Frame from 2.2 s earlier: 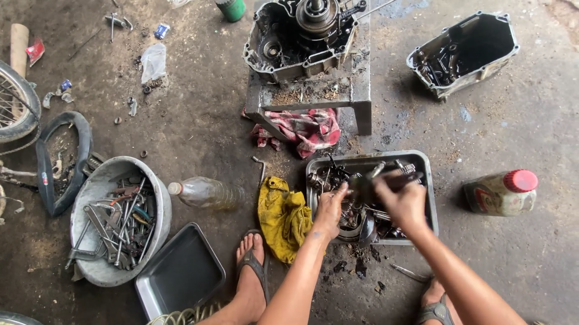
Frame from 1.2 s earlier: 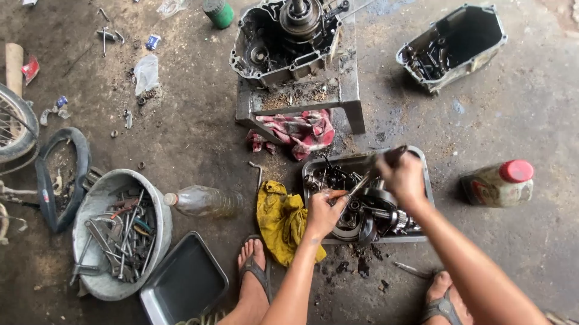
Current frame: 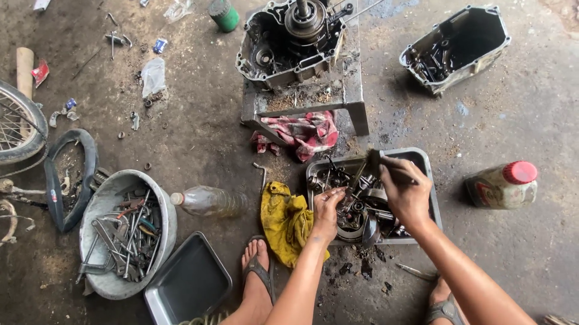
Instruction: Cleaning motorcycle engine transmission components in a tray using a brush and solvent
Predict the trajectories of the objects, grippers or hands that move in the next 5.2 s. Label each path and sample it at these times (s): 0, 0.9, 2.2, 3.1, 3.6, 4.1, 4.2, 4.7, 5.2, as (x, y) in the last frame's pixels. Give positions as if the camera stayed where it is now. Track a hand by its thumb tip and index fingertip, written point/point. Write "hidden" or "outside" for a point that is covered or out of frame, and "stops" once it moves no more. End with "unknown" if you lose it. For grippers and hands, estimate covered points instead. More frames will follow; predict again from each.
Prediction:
dark-handled paint brush: (387, 169) (357, 170) (366, 201) (359, 168) (359, 199) (377, 190) (372, 201) (371, 205) (367, 204)
long steel shaft with small gear: (355, 178) (327, 176) (353, 168) (341, 170) (345, 166) (356, 165) (357, 162) (362, 170) (360, 170)
left hand: (340, 193)/(345, 194) (321, 181)/(327, 180) (344, 177)/(350, 176) (338, 177)/(338, 178) (346, 178)/(352, 178) (354, 171)/(358, 173) (353, 172)/(357, 173) (355, 176)/(366, 183) (356, 176)/(364, 179)
right hand: (374, 172)/(373, 166) (352, 175)/(352, 170) (360, 206)/(358, 200) (359, 168)/(358, 166) (349, 198)/(350, 193) (362, 190)/(361, 187) (360, 200)/(360, 196) (366, 209)/(365, 200) (359, 202)/(358, 199)

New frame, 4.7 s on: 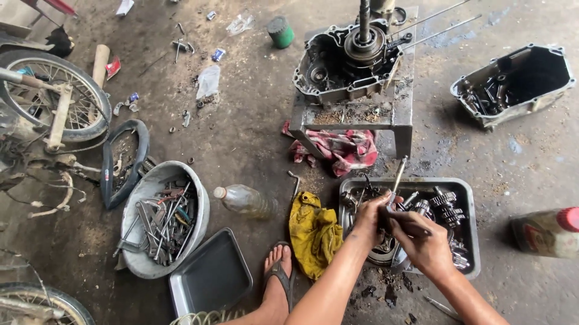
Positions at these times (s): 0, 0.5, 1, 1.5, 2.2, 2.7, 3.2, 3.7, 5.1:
dark-handled paint brush: (401, 223) (396, 221) (397, 189) (395, 213) (409, 227) (402, 230) (399, 225) (398, 188) (417, 198)
long steel shaft with small gear: (394, 188) (392, 188) (372, 192) (371, 180) (386, 192) (391, 191) (388, 192) (378, 196) (390, 196)
left hand: (387, 193)/(397, 201) (387, 192)/(395, 197) (368, 194)/(367, 200) (369, 187)/(376, 193) (382, 195)/(389, 204) (385, 193)/(394, 201) (385, 194)/(390, 200) (372, 193)/(385, 199) (379, 205)/(381, 214)
right hand: (395, 226)/(394, 217) (389, 218)/(388, 215) (393, 193)/(392, 190) (382, 211)/(383, 205) (401, 225)/(401, 222) (393, 229)/(392, 223) (389, 226)/(388, 219) (398, 188)/(394, 182) (408, 200)/(409, 195)

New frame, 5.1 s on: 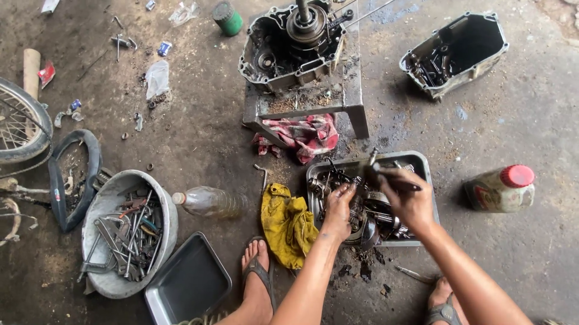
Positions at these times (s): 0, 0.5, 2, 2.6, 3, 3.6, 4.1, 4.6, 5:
dark-handled paint brush: (385, 177) (362, 172) (391, 202) (378, 202) (374, 211) (384, 181) (359, 167) (368, 198) (382, 194)
long steel shaft with small gear: (362, 178) (348, 179) (354, 175) (340, 179) (342, 180) (334, 181) (339, 172) (339, 169) (351, 169)
left hand: (353, 188)/(356, 196) (341, 181)/(350, 183) (360, 174)/(365, 182) (348, 178)/(355, 182) (349, 176)/(359, 182) (339, 178)/(344, 181) (338, 175)/(342, 174) (341, 170)/(348, 173) (349, 176)/(351, 177)
right hand: (378, 180)/(378, 175) (366, 174)/(360, 171) (377, 205)/(375, 197) (377, 207)/(373, 203) (373, 215)/(367, 208) (375, 185)/(375, 177) (360, 173)/(364, 172) (356, 196)/(357, 191) (368, 191)/(369, 190)

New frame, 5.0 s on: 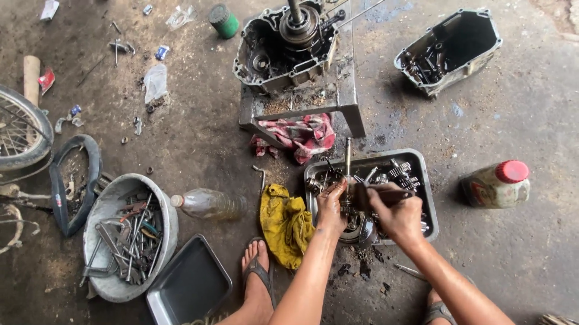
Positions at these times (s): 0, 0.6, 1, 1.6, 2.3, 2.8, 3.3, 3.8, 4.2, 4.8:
dark-handled paint brush: (378, 196) (372, 202) (379, 204) (363, 211) (405, 166) (418, 192) (428, 186) (442, 182) (455, 181) (462, 184)
long steel shaft with small gear: (347, 172) (349, 170) (343, 172) (350, 171) (366, 188) (307, 172) (301, 188) stops
left hand: (345, 179)/(348, 179) (343, 177)/(352, 175) (344, 180)/(348, 182) (349, 176)/(361, 175) (347, 186)/(359, 198) (320, 180)/(319, 178) (315, 197)/(311, 195) (329, 185)/(316, 175) (421, 195)/(405, 156) (410, 177)/(389, 145)
right hand: (364, 194)/(365, 192) (361, 199)/(360, 195) (364, 201)/(365, 198) (355, 203)/(356, 200) (388, 165)/(389, 164) (403, 185)/(406, 184) (416, 181)/(422, 178) (436, 175)/(444, 172) (448, 173)/(454, 170) (454, 177)/(460, 172)

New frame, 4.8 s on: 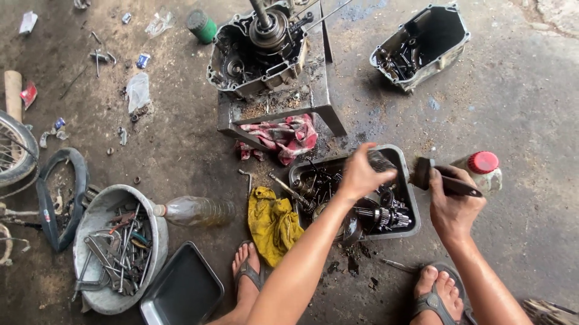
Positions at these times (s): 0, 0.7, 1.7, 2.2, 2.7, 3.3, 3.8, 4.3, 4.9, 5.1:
dark-handled paint brush: (441, 179) (343, 160) (353, 187) (352, 194) (352, 183) (350, 202) (361, 189) (349, 171) (352, 188) (371, 183)
transmission gear cluster: (380, 163) (307, 201) (309, 187) (310, 179) (311, 184) (317, 189) (316, 187) (316, 198) (323, 197) (324, 198)
left hand: (392, 174)/(371, 143) (296, 198)/(306, 188) (330, 185)/(316, 167) (326, 176)/(317, 170) (330, 183)/(318, 170) (327, 182)/(318, 173) (329, 177)/(313, 170) (345, 205)/(310, 168) (346, 213)/(323, 172) (329, 204)/(325, 178)
right hand: (432, 172)/(438, 167) (343, 168)/(348, 168) (350, 188)/(348, 185) (350, 193)/(348, 192) (348, 187)/(347, 185) (351, 216)/(346, 200) (363, 196)/(358, 189) (346, 174)/(345, 172) (348, 194)/(345, 189) (364, 186)/(363, 181)

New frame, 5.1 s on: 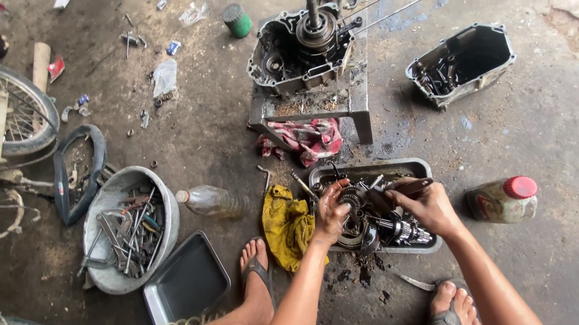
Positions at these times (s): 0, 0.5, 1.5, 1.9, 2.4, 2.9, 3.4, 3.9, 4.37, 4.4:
dark-handled paint brush: (396, 192) (365, 202) (360, 213) (375, 178) (365, 180) (366, 175) (352, 212) (368, 195) (366, 201) (370, 195)
transmission gear cluster: (349, 202) (345, 196) (351, 193) (341, 193) (323, 196) (331, 198) (338, 195) stops
left hand: (348, 209)/(344, 183) (346, 198)/(351, 192) (341, 190)/(349, 182) (322, 199)/(332, 191) (306, 201)/(310, 196) (312, 197)/(320, 190) (324, 193)/(334, 188) (335, 194)/(349, 183) stops
right hand: (389, 195)/(388, 189) (360, 202)/(360, 198) (354, 212)/(355, 209) (370, 179)/(369, 177) (363, 186)/(370, 185) (358, 176)/(359, 172) (348, 202)/(349, 203) (360, 193)/(360, 195) (358, 197)/(360, 198) (363, 190)/(364, 190)

